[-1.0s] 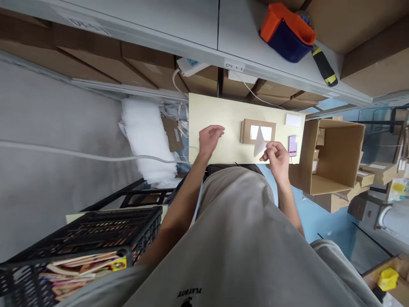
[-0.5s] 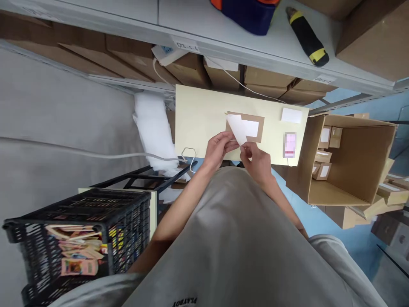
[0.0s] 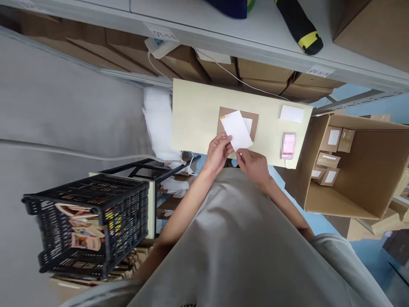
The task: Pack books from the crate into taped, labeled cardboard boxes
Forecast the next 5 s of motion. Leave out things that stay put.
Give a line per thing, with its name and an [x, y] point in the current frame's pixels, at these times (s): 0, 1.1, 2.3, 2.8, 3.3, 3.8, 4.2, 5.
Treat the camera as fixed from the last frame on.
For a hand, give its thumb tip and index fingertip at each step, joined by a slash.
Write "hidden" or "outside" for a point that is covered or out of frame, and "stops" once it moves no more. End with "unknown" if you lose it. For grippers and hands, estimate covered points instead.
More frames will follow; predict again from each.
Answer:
white adhesive label: [236, 130] [228, 150] [238, 124] stops
left hand: [232, 135]/[228, 138] [217, 151]/[216, 149] [224, 120]/[223, 121] [227, 122]/[226, 121] unknown
right hand: [236, 153]/[236, 157] [235, 147]/[233, 149] [248, 125]/[252, 128] [250, 125]/[253, 129] [249, 125]/[253, 128] [250, 124]/[253, 129] [250, 124]/[254, 128] [248, 128]/[253, 128]

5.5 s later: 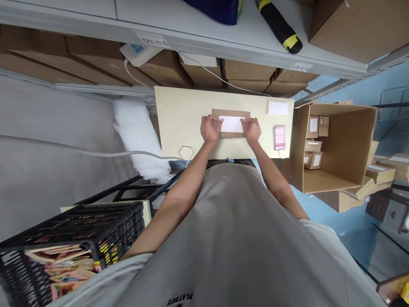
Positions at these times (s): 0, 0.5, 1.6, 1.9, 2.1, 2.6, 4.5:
white adhesive label: [231, 125] [232, 123] [231, 124] [230, 125] [230, 125] hidden [323, 160]
small taped cardboard box: [231, 123] [231, 123] [231, 123] [231, 123] [231, 123] [233, 132] [332, 171]
left hand: [222, 119]/[216, 123] [237, 136]/[235, 123] [228, 136]/[226, 123] [220, 142]/[213, 126] [216, 143]/[202, 128] [216, 136]/[212, 133] [316, 170]/[313, 164]
right hand: [241, 117]/[245, 125] [233, 132]/[234, 121] [241, 132]/[240, 121] [245, 137]/[251, 125] [247, 141]/[254, 130] [251, 133]/[249, 128] [335, 173]/[329, 170]

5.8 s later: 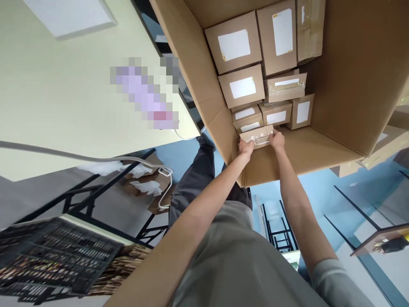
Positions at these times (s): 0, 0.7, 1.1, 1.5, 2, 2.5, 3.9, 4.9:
white adhesive label: hidden hidden hidden [249, 124] [232, 126] hidden hidden hidden
small taped cardboard box: [257, 136] [254, 129] [252, 131] [250, 128] [223, 168] hidden hidden hidden
yellow book with blue spine: hidden hidden hidden hidden hidden [22, 275] [22, 275] [14, 292]
left hand: [253, 143]/[247, 139] [250, 135]/[239, 131] unknown
right hand: [269, 134]/[270, 132] [269, 128]/[270, 123] [266, 129]/[267, 124] [260, 138]/[262, 132] [242, 135]/[244, 126] outside outside/[17, 305] outside

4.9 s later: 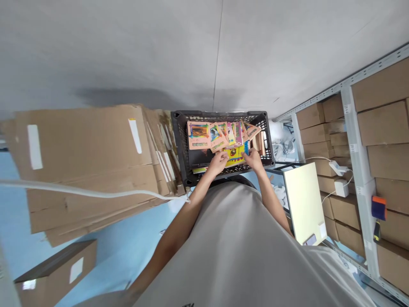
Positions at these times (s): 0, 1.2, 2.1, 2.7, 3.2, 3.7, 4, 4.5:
yellow book with blue spine: [235, 155] [318, 196] [332, 198] [335, 193] [338, 201] [333, 204] stops
left hand: [231, 156]/[229, 155] [322, 198]/[313, 190] [339, 195]/[328, 192] [330, 200]/[335, 197] [343, 196]/[331, 195] [343, 209]/[332, 203] [337, 216]/[334, 211] [340, 203]/[328, 198]
right hand: [238, 151]/[244, 153] [333, 202]/[336, 197] [344, 208]/[331, 204] [341, 194]/[331, 195] [348, 206]/[337, 204] [341, 211]/[332, 206] [344, 211]/[332, 206] [347, 213]/[333, 205]

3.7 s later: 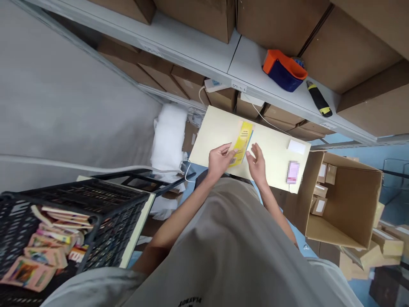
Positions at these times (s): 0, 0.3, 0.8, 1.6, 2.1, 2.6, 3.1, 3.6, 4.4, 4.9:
yellow book with blue spine: [242, 144] [243, 145] [233, 152] [222, 140] [222, 138] [225, 138] [225, 146] [225, 144] [242, 141] [235, 139]
left hand: [240, 149]/[237, 145] [247, 161]/[245, 156] [225, 151]/[225, 149] [222, 144]/[222, 138] [208, 142]/[214, 138] [208, 142]/[210, 129] [209, 146]/[214, 137] [200, 133]/[209, 133] [245, 162]/[260, 148] [224, 134]/[226, 135]
right hand: [246, 151]/[252, 142] [246, 149]/[244, 147] [243, 153]/[239, 148] [222, 144]/[227, 141] [227, 146]/[231, 140] [234, 147]/[239, 134] [236, 152]/[239, 146] [249, 146]/[237, 148] [235, 142]/[228, 139] [238, 144]/[243, 140]

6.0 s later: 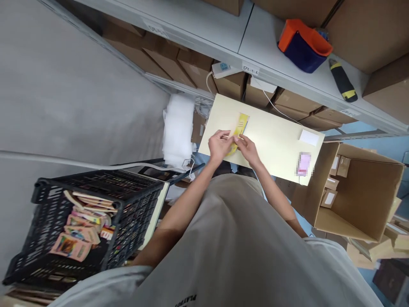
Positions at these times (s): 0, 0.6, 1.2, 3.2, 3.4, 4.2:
yellow book with blue spine: [240, 132] [224, 133] [227, 119] [211, 117] stops
white foam sheet: [178, 130] [178, 130] [178, 130] hidden hidden [160, 122]
left hand: [237, 135]/[233, 133] [212, 133]/[211, 132] [221, 125]/[222, 122] unknown
right hand: [235, 137]/[236, 135] [227, 132]/[229, 134] [234, 126]/[236, 127] [188, 150]/[190, 149] [189, 150]/[190, 150] [176, 151]/[175, 150]

